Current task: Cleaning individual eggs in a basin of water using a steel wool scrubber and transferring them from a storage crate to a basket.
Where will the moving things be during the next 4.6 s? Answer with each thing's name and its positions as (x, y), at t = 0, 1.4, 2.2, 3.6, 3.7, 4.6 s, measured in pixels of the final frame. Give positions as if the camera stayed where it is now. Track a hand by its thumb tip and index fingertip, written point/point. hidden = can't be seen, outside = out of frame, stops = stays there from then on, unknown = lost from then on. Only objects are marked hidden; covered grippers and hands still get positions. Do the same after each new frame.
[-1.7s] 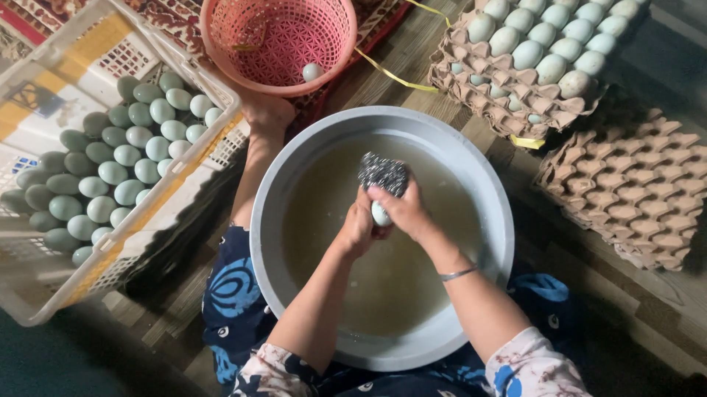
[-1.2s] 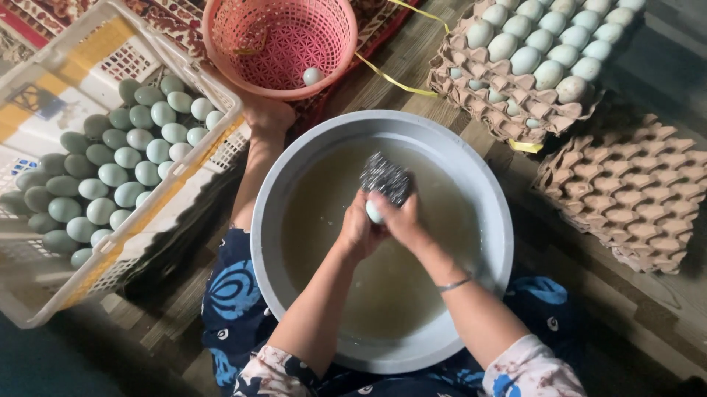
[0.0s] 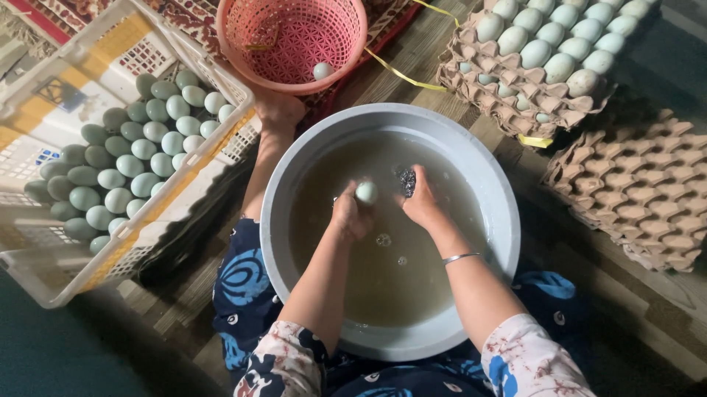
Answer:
steel wool scrubber: (407, 181) (395, 166) (383, 172) (383, 176) (396, 165) (382, 176)
pale blue egg: (366, 192) (381, 193) hidden hidden (387, 198) hidden
left hand: (353, 180)/(366, 179) (375, 171)/(384, 177) (372, 172)/(385, 177) (372, 175)/(381, 182) (387, 177)/(392, 182) (378, 179)/(388, 180)
right hand: (397, 200)/(414, 169) (380, 181)/(414, 158) (369, 191)/(399, 157) (372, 193)/(399, 160) (377, 172)/(400, 158) (369, 192)/(397, 163)

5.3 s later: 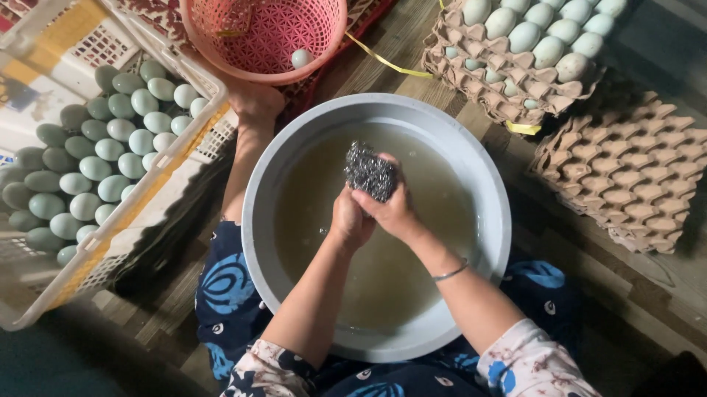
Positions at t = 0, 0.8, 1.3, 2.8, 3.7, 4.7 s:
steel wool scrubber: (370, 172) (389, 169) (379, 163) (380, 162) (389, 155) (385, 164)
left hand: (362, 182)/(365, 184) (371, 185)/(364, 187) (363, 174)/(371, 178) (346, 174)/(374, 184) stops
right hand: (357, 192)/(381, 156) (384, 187)/(398, 154) (362, 180)/(384, 158) (361, 175)/(375, 152) (375, 168)/(391, 153) (377, 175)/(398, 153)

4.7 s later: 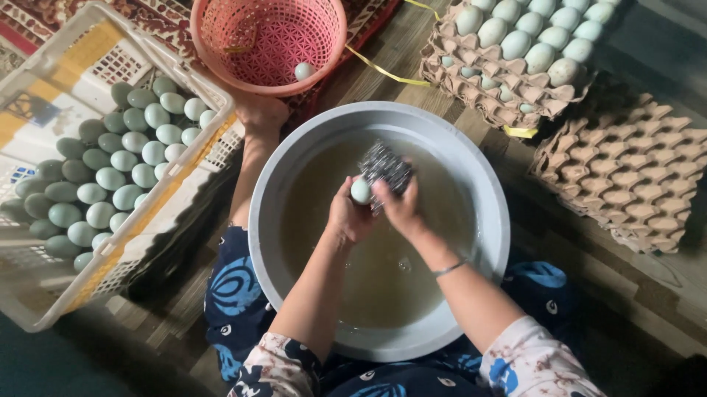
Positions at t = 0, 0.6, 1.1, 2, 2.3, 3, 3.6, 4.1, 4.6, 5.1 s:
steel wool scrubber: (386, 169) (386, 163) (382, 171) (388, 159) (382, 164) (391, 160) (377, 169) (394, 170) (386, 164) (372, 174)
pale blue egg: (361, 191) (374, 197) (373, 195) (371, 192) (368, 192) (373, 193) (370, 194) (368, 195) (377, 198) (378, 200)
left hand: (352, 178)/(366, 177) (364, 181)/(377, 185) (361, 176)/(377, 184) (363, 180)/(379, 181) (362, 177)/(382, 178) (362, 180)/(376, 181) (359, 181)/(376, 182) (358, 177)/(365, 186) (366, 178)/(379, 189) (356, 169)/(378, 172)
right hand: (378, 179)/(398, 158) (370, 171)/(386, 163) (364, 183)/(391, 162) (378, 170)/(397, 165) (369, 174)/(389, 157) (381, 168)/(399, 158) (365, 183)/(391, 158) (387, 183)/(409, 152) (373, 173)/(393, 180) (359, 191)/(384, 162)

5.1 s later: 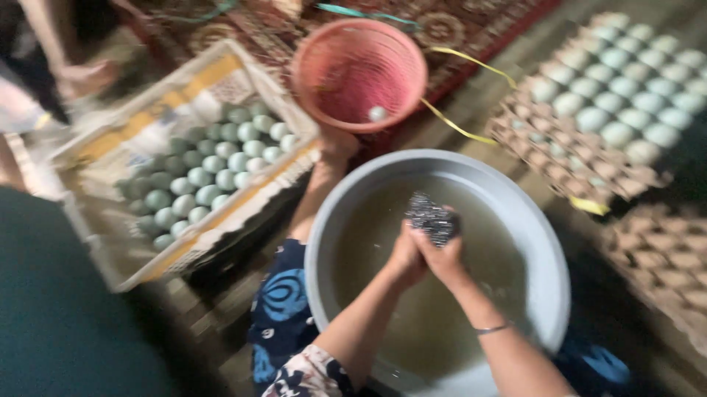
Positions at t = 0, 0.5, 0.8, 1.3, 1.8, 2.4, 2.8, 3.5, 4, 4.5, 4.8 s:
steel wool scrubber: (432, 218) (449, 215) (452, 215) (440, 222) (450, 213) (450, 216) (465, 208) (435, 218) (455, 212) (453, 224) (452, 216)
pale blue egg: (432, 244) (434, 246) (435, 247) (434, 246) (434, 245) (424, 237) (415, 228) (427, 236) (435, 242) (424, 236) (438, 243)
left hand: (414, 211)/(434, 217) (431, 230)/(430, 245) (434, 231)/(435, 245) (433, 222)/(440, 234) (432, 230)/(435, 243) (419, 222)/(417, 226) (410, 215)/(423, 212) (426, 221)/(435, 221) (432, 225)/(443, 228) (411, 224)/(417, 227) (435, 230)/(440, 231)
right hand: (417, 232)/(446, 210) (437, 225)/(440, 223) (439, 223)/(442, 221) (424, 236)/(445, 216) (437, 223)/(439, 226) (439, 232)/(459, 209) (444, 209)/(470, 211) (421, 229)/(448, 212) (439, 216)/(451, 210) (438, 227)/(460, 217) (440, 222)/(457, 219)

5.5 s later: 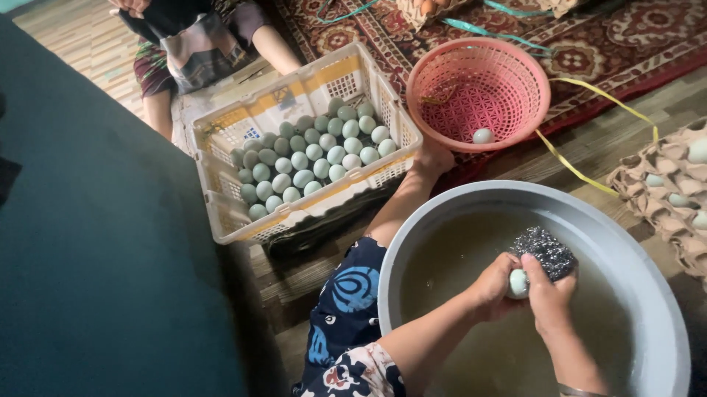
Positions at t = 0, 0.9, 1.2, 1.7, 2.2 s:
steel wool scrubber: (544, 253) (523, 258) (529, 256) (546, 263) hidden
pale blue egg: (518, 282) (509, 279) (506, 278) (503, 272) hidden
left hand: (520, 265)/(518, 272) (518, 253)/(523, 265) (521, 255)/(523, 263) (523, 280)/(509, 268) (487, 328)/(480, 303)
right hand: (530, 257)/(554, 248) (506, 267)/(545, 252) (514, 254)/(527, 251) (531, 273)/(564, 254) (497, 312)/(516, 310)

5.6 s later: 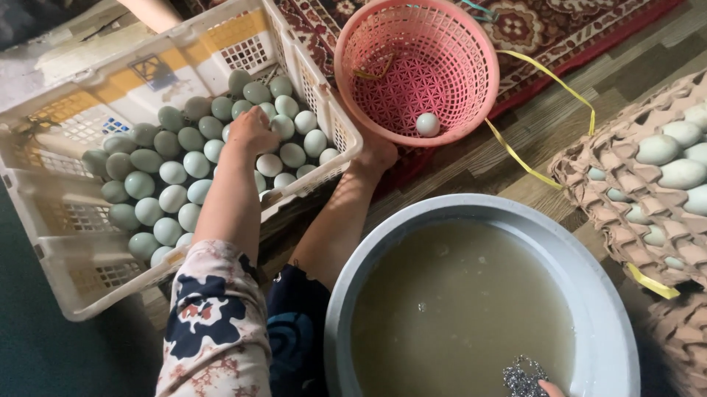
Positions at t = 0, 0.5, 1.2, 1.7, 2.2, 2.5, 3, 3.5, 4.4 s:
steel wool scrubber: hidden hidden outside outside outside (540, 377) (534, 330) (492, 349) (528, 326)
pale green egg: hidden hidden hidden hidden (473, 339) (481, 352) (470, 329) (474, 334) (481, 344)
left hand: (279, 134)/(267, 124) (271, 136)/(270, 129) (450, 391)/(455, 379) (417, 372)/(415, 367) (479, 325)/(490, 343) (478, 328)/(500, 345) (459, 309)/(478, 317) (472, 320)/(495, 338) (474, 321)/(492, 332)

